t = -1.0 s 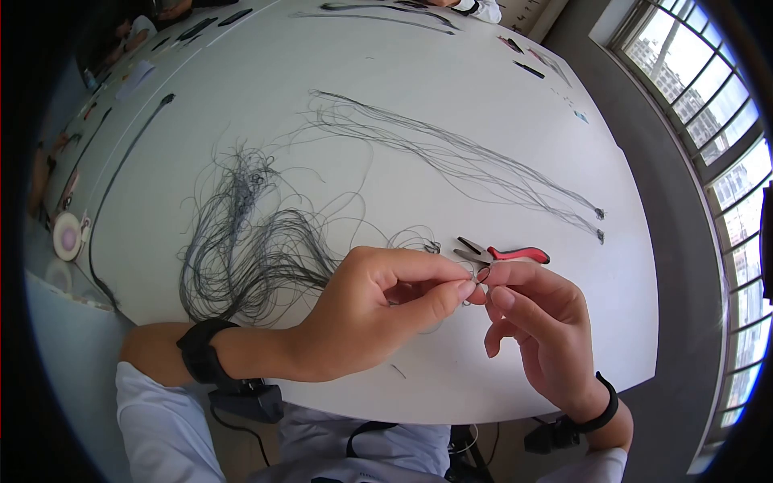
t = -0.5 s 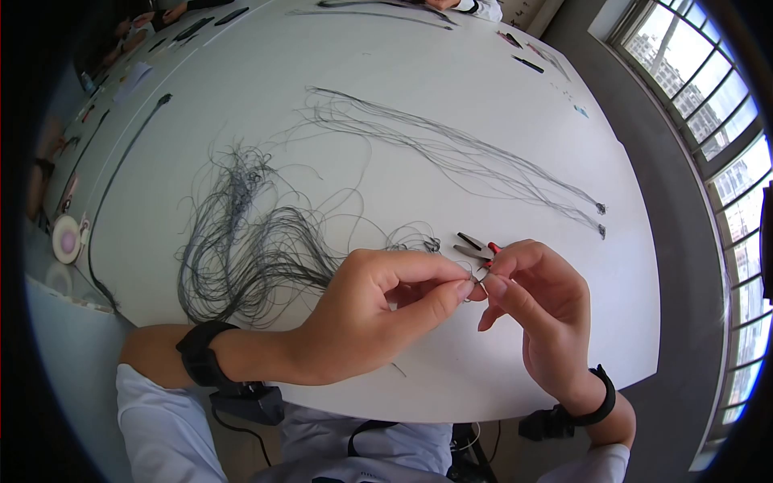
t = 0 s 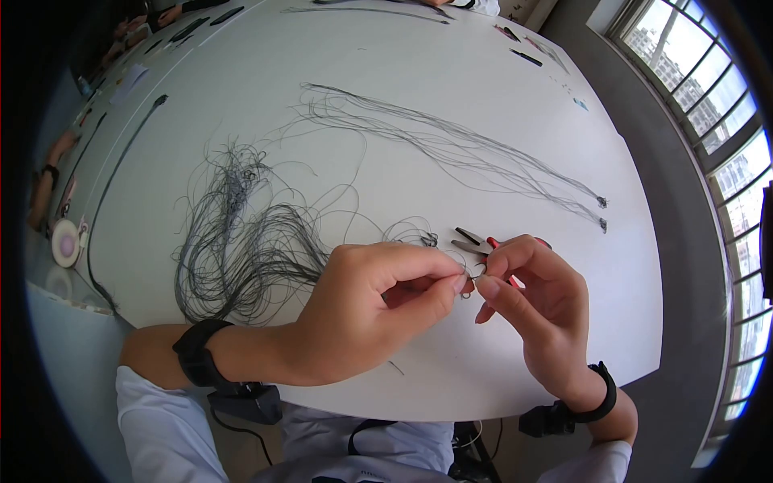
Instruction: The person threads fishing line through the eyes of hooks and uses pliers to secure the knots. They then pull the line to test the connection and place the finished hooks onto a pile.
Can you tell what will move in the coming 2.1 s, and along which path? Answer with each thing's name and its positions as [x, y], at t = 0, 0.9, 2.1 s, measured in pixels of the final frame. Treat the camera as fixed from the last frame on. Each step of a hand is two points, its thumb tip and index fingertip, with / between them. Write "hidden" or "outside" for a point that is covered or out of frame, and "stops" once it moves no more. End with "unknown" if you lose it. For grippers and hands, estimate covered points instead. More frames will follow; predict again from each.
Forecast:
metal fishing hook with line: [472, 274] [476, 271] [451, 232]
left hand: [448, 289]/[456, 285] [448, 287]/[457, 281] [441, 231]/[459, 249]
right hand: [484, 284]/[485, 281] [493, 279]/[494, 275] [492, 278]/[509, 267]

